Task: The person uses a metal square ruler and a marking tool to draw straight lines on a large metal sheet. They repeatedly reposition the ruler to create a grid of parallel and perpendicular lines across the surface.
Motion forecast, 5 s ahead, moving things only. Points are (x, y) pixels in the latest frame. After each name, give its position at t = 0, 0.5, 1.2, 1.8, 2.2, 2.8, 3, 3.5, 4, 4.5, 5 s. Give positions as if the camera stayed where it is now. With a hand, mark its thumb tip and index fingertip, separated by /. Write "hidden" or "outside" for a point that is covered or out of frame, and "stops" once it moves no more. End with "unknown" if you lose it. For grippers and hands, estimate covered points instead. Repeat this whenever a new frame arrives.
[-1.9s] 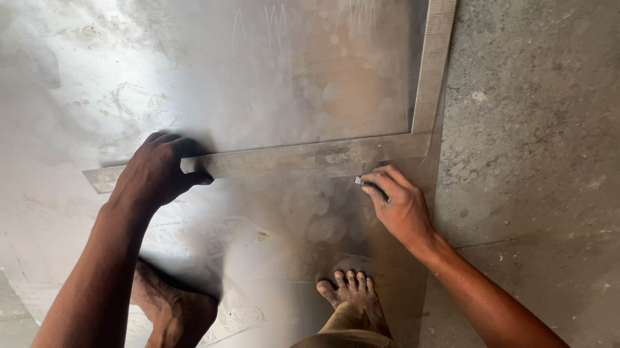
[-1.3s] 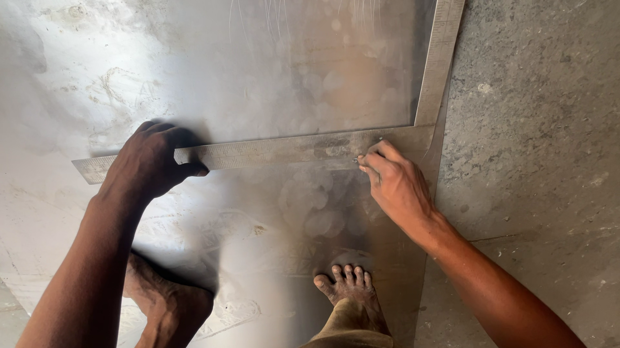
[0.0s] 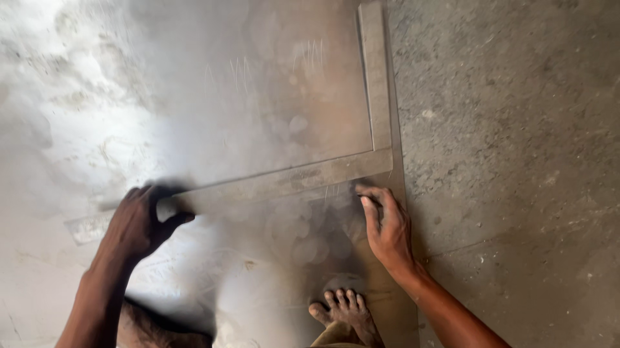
L-shaped metal square ruler: (266, 186) (339, 111) (353, 65) (352, 62) (351, 60) (355, 51) (352, 50) (353, 33) (350, 41) (341, 44) (343, 43)
small dark metal marking tool: (368, 197) hidden hidden hidden hidden (421, 77) outside (383, 111) (380, 201) (376, 209) (373, 208)
left hand: (190, 217)/(179, 195) (361, 195)/(332, 179) (373, 70)/(347, 18) (369, 75)/(346, 21) (367, 73)/(341, 20) (371, 63)/(345, 8) (370, 64)/(344, 7) (356, 49)/(346, 3) (363, 54)/(334, 2) (362, 52)/outside (365, 56)/outside
right hand: (366, 199)/(366, 193) (364, 242)/(382, 211) (361, 212)/(384, 191) (360, 218)/(385, 196) (359, 216)/(383, 194) (419, 86)/(419, 74) (387, 2)/outside (374, 114)/(371, 92) (372, 206)/(384, 191) (352, 210)/(374, 190) (349, 211)/(372, 191)

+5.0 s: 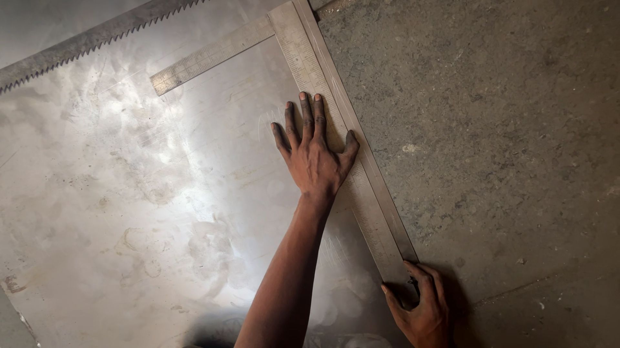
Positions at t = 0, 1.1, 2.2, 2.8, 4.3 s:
L-shaped metal square ruler: (333, 128) (336, 129) (332, 121) (324, 135) (312, 148)
small dark metal marking tool: (413, 283) (378, 99) hidden hidden hidden
left hand: (354, 135)/(317, 96) (354, 138)/(314, 100) (340, 133)/(314, 99) (337, 137)/(298, 106) (326, 152)/(294, 114)
right hand: (385, 289)/(408, 263) (382, 115)/(381, 99) (393, 201)/(377, 170) (376, 311)/(405, 274) (358, 316)/(382, 280)

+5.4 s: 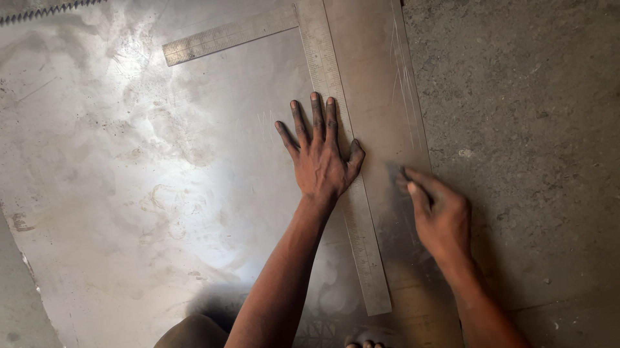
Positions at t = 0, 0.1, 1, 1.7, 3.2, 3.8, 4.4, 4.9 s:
small dark metal marking tool: (408, 178) (391, 116) (413, 274) hidden (399, 85) hidden hidden hidden
left hand: (356, 145)/(329, 99) (355, 145)/(326, 100) (360, 134)/(329, 93) (359, 131)/(330, 88) (355, 129)/(325, 88) (342, 127)/(324, 90) (357, 129)/(327, 88) (363, 128)/(332, 83)
right hand: (411, 189)/(407, 171) (395, 131)/(395, 118) (416, 293)/(418, 264) (361, 295)/(390, 262) (400, 94)/(400, 81) (375, 190)/(370, 166) (365, 306)/(394, 269) (368, 297)/(395, 264)

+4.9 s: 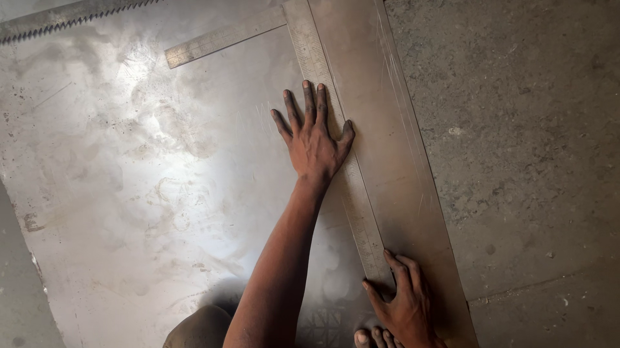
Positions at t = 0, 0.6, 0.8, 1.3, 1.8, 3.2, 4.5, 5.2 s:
right hand: (366, 287)/(390, 253) (364, 291)/(388, 255) (364, 293)/(388, 256) (365, 286)/(387, 252) (388, 101)/(388, 85) (364, 284)/(390, 248) stops

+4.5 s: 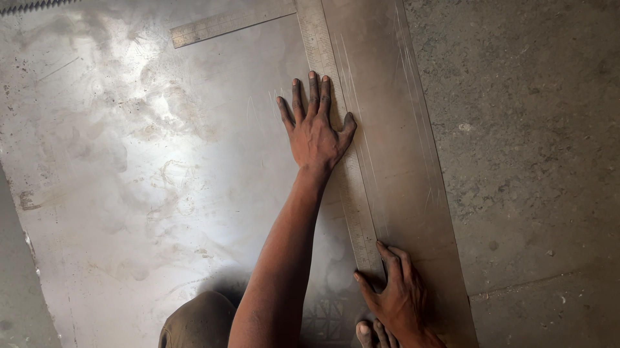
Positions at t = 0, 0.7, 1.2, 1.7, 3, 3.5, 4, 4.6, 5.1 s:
small dark metal marking tool: hidden hidden (390, 96) hidden hidden hidden (413, 197) (331, 45) hidden
left hand: (349, 116)/(324, 78) (350, 116)/(323, 78) (339, 114)/(321, 82) (335, 115)/(317, 83) (348, 118)/(322, 82) (348, 117)/(321, 82) (338, 114)/(318, 82) (331, 113)/(316, 82) (341, 113)/(315, 80)
right hand: (356, 278)/(382, 244) (357, 280)/(382, 246) (393, 108)/(393, 96) (355, 134)/(350, 118) (353, 285)/(378, 248) (353, 287)/(378, 250) (417, 214)/(418, 186) (332, 52)/(334, 38) (346, 257)/(379, 225)

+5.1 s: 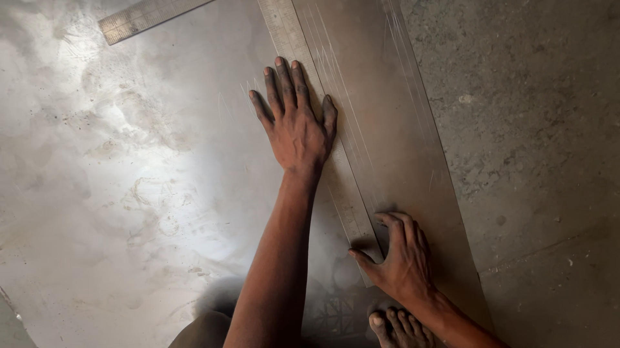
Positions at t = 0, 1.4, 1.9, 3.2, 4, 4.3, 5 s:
L-shaped metal square ruler: (311, 93) (314, 95) (310, 88) (321, 154) (256, 209) (260, 207) (265, 212)
small dark metal marking tool: hidden (370, 64) (310, 24) (381, 288) (450, 213) (436, 211) (357, 212)
left hand: (325, 99)/(292, 64) (330, 97)/(296, 63) (328, 97)/(295, 62) (359, 236)/(319, 228) (200, 259)/(175, 249) (201, 252)/(188, 236) (202, 260)/(189, 246)
right hand: (351, 251)/(380, 213) (377, 79)/(380, 64) (317, 36)/(308, 8) (394, 298)/(386, 294) (445, 213)/(438, 202) (428, 213)/(429, 201) (352, 219)/(350, 209)

